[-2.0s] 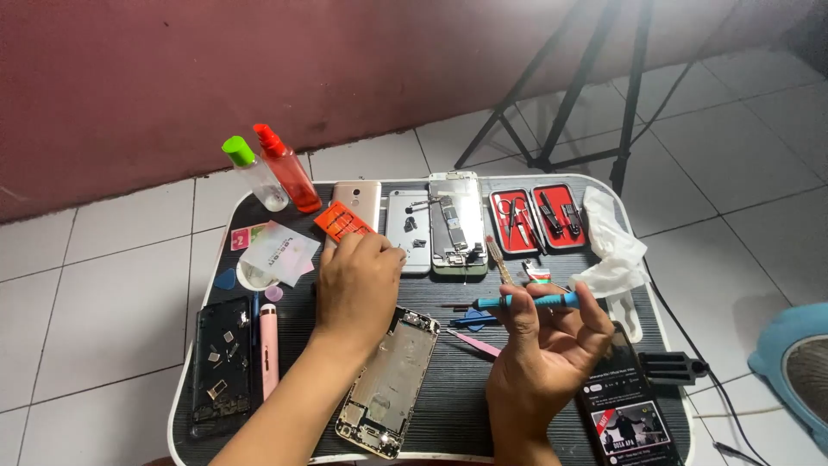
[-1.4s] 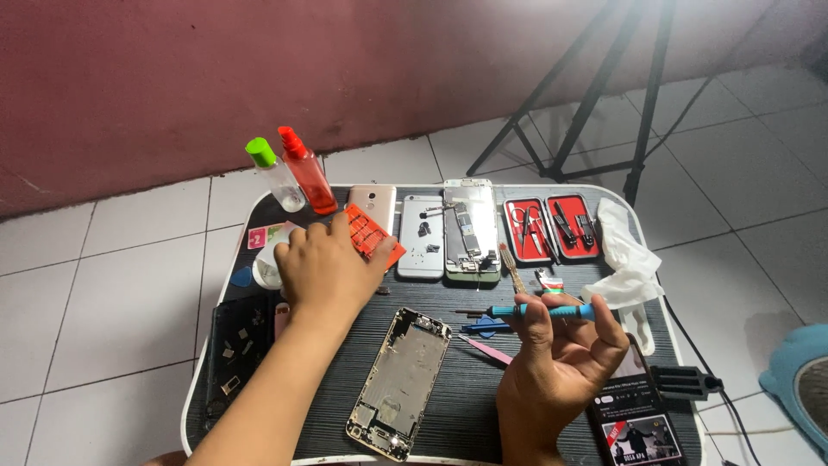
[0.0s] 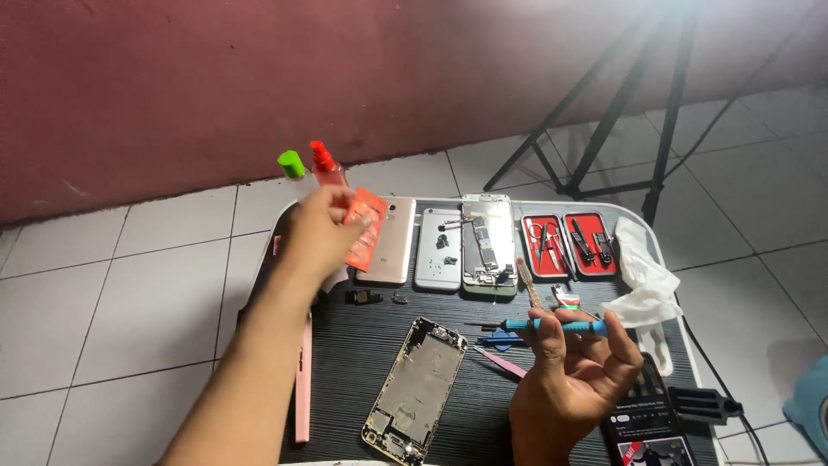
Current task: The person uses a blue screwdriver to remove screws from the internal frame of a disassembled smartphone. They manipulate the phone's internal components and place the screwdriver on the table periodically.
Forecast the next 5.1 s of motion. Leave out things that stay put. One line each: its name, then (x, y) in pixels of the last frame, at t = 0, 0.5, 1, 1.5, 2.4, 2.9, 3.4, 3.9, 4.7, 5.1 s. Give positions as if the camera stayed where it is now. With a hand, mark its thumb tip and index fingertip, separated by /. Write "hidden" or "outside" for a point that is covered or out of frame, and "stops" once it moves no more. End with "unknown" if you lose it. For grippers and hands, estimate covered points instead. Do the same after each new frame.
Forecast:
blue screwdriver: (541, 326) (543, 325) (543, 328) (545, 325) (524, 330) (524, 331) (493, 301) (471, 311) (472, 310) (463, 307)
empty gold smartphone frame: (415, 390) (415, 390) (415, 390) (415, 390) (415, 390) (406, 395) (394, 368) (404, 367) stops
flat orange packet with black markings: (364, 229) (356, 251) (342, 342) (358, 274) (379, 246) stops
left hand: (365, 219)/(357, 200) (357, 243)/(355, 218) (341, 335)/(327, 294) (355, 270)/(338, 227) (459, 388)/(398, 324) (429, 380)/(418, 315) (425, 369)/(426, 312) (379, 328)/(440, 317) stops
right hand: (551, 327)/(606, 320) (554, 323)/(611, 318) (552, 326)/(609, 321) (553, 327)/(613, 319) (530, 329)/(579, 319) (529, 330)/(580, 322) (496, 303)/(544, 295) (474, 317)/(520, 312) (474, 316)/(521, 310) (473, 311)/(510, 303)

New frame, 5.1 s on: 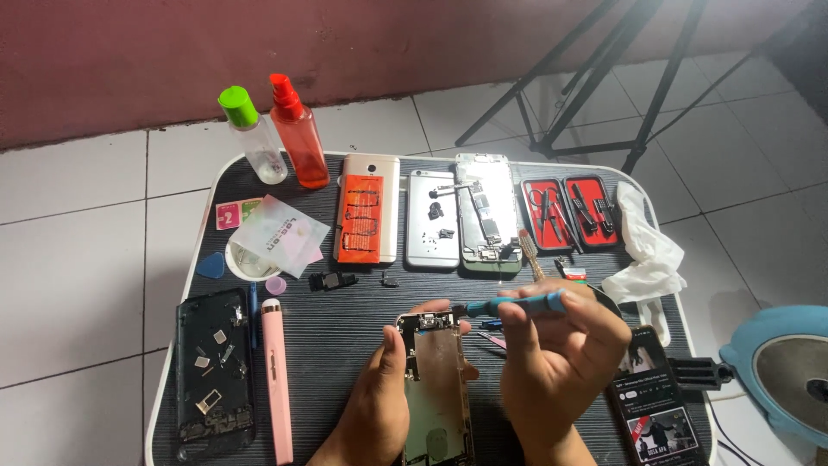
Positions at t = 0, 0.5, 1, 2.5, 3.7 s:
blue screwdriver: (501, 308) (499, 311) (503, 299) (522, 292) (522, 302)
empty gold smartphone frame: (435, 393) (438, 394) (446, 396) (423, 386) (493, 368)
left hand: (386, 326)/(446, 305) (384, 322)/(449, 307) (382, 323)/(446, 306) (402, 318)/(406, 280) (468, 289)/(467, 291)
right hand: (510, 312)/(568, 306) (506, 319)/(548, 307) (521, 308)/(554, 292) (533, 294)/(599, 272) (503, 319)/(528, 325)

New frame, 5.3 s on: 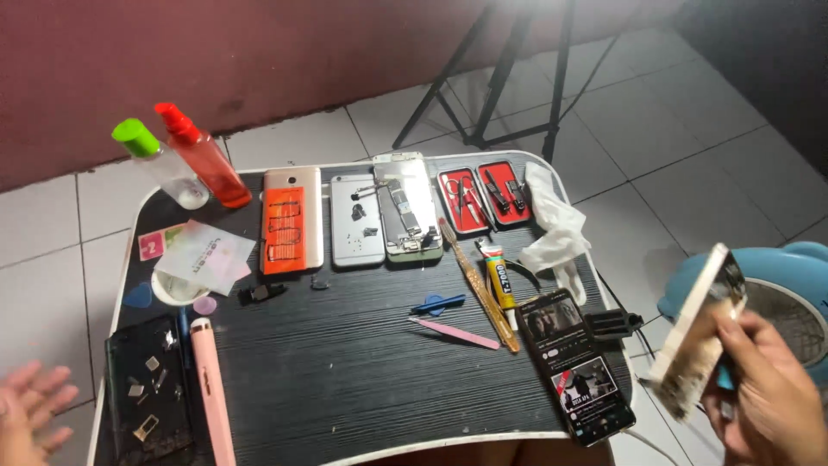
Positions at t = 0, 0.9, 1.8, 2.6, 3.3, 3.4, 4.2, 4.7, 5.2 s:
blue screwdriver: (724, 375) (672, 364) (690, 384) (559, 342) (414, 297) (440, 279) (454, 249) (438, 248) (431, 253)
empty gold smartphone frame: (695, 331) (676, 347) (671, 346) (442, 314) (372, 364) (377, 366) (375, 339) (370, 343) (367, 353)
left hand: (6, 385)/(46, 355) (51, 397)/(119, 389) (33, 407)/(107, 394) (237, 433)/(225, 403) (387, 330)/(397, 319) (383, 328)/(380, 265) (350, 284)/(373, 272) (335, 284)/(366, 271) (326, 286)/(386, 269)
right hand: (723, 318)/(729, 329) (678, 333)/(673, 340) (692, 338)/(680, 346) (469, 300)/(475, 304) (404, 316)/(409, 317) (435, 295)/(432, 299) (470, 241)/(503, 229) (448, 250)/(486, 229) (428, 261)/(482, 238)

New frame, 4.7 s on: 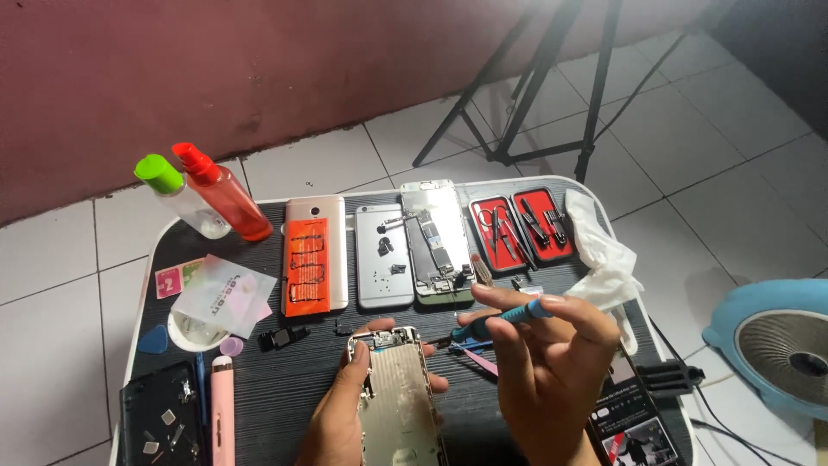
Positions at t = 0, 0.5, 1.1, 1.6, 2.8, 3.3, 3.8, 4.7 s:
blue screwdriver: (485, 328) (477, 332) (485, 330) (477, 339) (464, 346) (453, 344) (453, 340) (461, 343)
empty gold smartphone frame: (400, 412) (397, 426) (403, 429) (403, 433) (407, 433) (409, 439) stops
left hand: (361, 344)/(394, 325) (352, 348)/(416, 325) (361, 348)/(420, 329) (364, 351)/(422, 334) (370, 354)/(421, 330) (372, 354)/(424, 335) stops
right hand: (497, 330)/(543, 308) (472, 338)/(541, 322) (485, 333)/(550, 318) (478, 345)/(544, 334) (458, 360)/(523, 345) (452, 356)/(500, 343) (452, 360)/(511, 332) (456, 353)/(520, 340)

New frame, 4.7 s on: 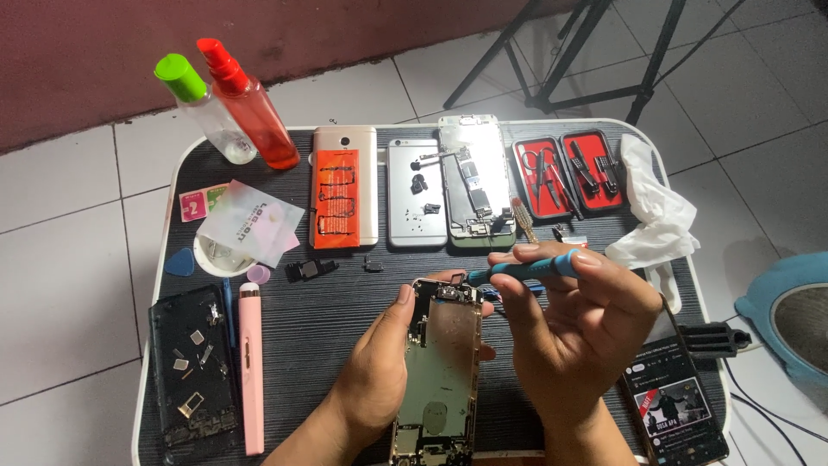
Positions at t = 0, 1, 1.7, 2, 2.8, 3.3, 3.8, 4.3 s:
blue screwdriver: (510, 273) (509, 281) (509, 267) (511, 269) (528, 251) (565, 269) hidden hidden
empty gold smartphone frame: (437, 375) (439, 373) (439, 372) (439, 372) (447, 368) (448, 363) (505, 313) (551, 302)
left hand: (405, 288)/(457, 275) (407, 287)/(460, 279) (408, 284)/(461, 275) (407, 285)/(462, 276) (423, 284)/(445, 287) (413, 285)/(427, 297) (430, 246)/(426, 244) (407, 225)/(412, 223)
right hand: (501, 285)/(582, 272) (504, 293)/(561, 282) (527, 282)/(563, 260) (528, 285)/(569, 250) (552, 248)/(612, 213) (584, 262)/(584, 246) (527, 277)/(502, 294) (577, 265)/(571, 313)

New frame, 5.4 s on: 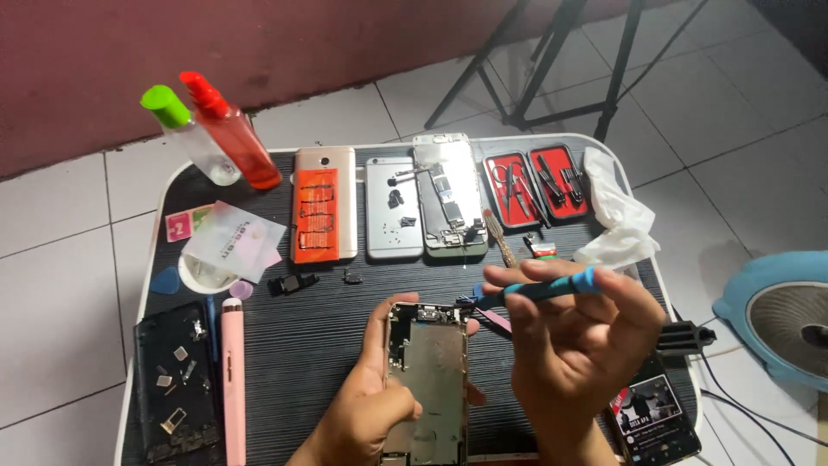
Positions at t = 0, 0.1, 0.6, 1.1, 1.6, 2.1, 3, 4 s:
blue screwdriver: (524, 293) (517, 292) (509, 293) (490, 295) (481, 292) (489, 288) (511, 287) (543, 303)
empty gold smartphone frame: (426, 392) (424, 391) (429, 394) (429, 396) (427, 394) (431, 394) (431, 392) (433, 372)
left hand: (413, 399)/(423, 298) (416, 407)/(431, 295) (413, 412)/(441, 303) (428, 402)/(440, 305) (420, 405)/(433, 302) (425, 404)/(439, 304) (430, 387)/(434, 298) (393, 330)/(406, 335)
right hand: (517, 304)/(595, 278) (509, 303)/(588, 281) (502, 306)/(569, 278) (501, 311)/(538, 286) (486, 297)/(528, 276) (503, 294)/(530, 269) (527, 296)/(574, 271) (553, 279)/(521, 268)

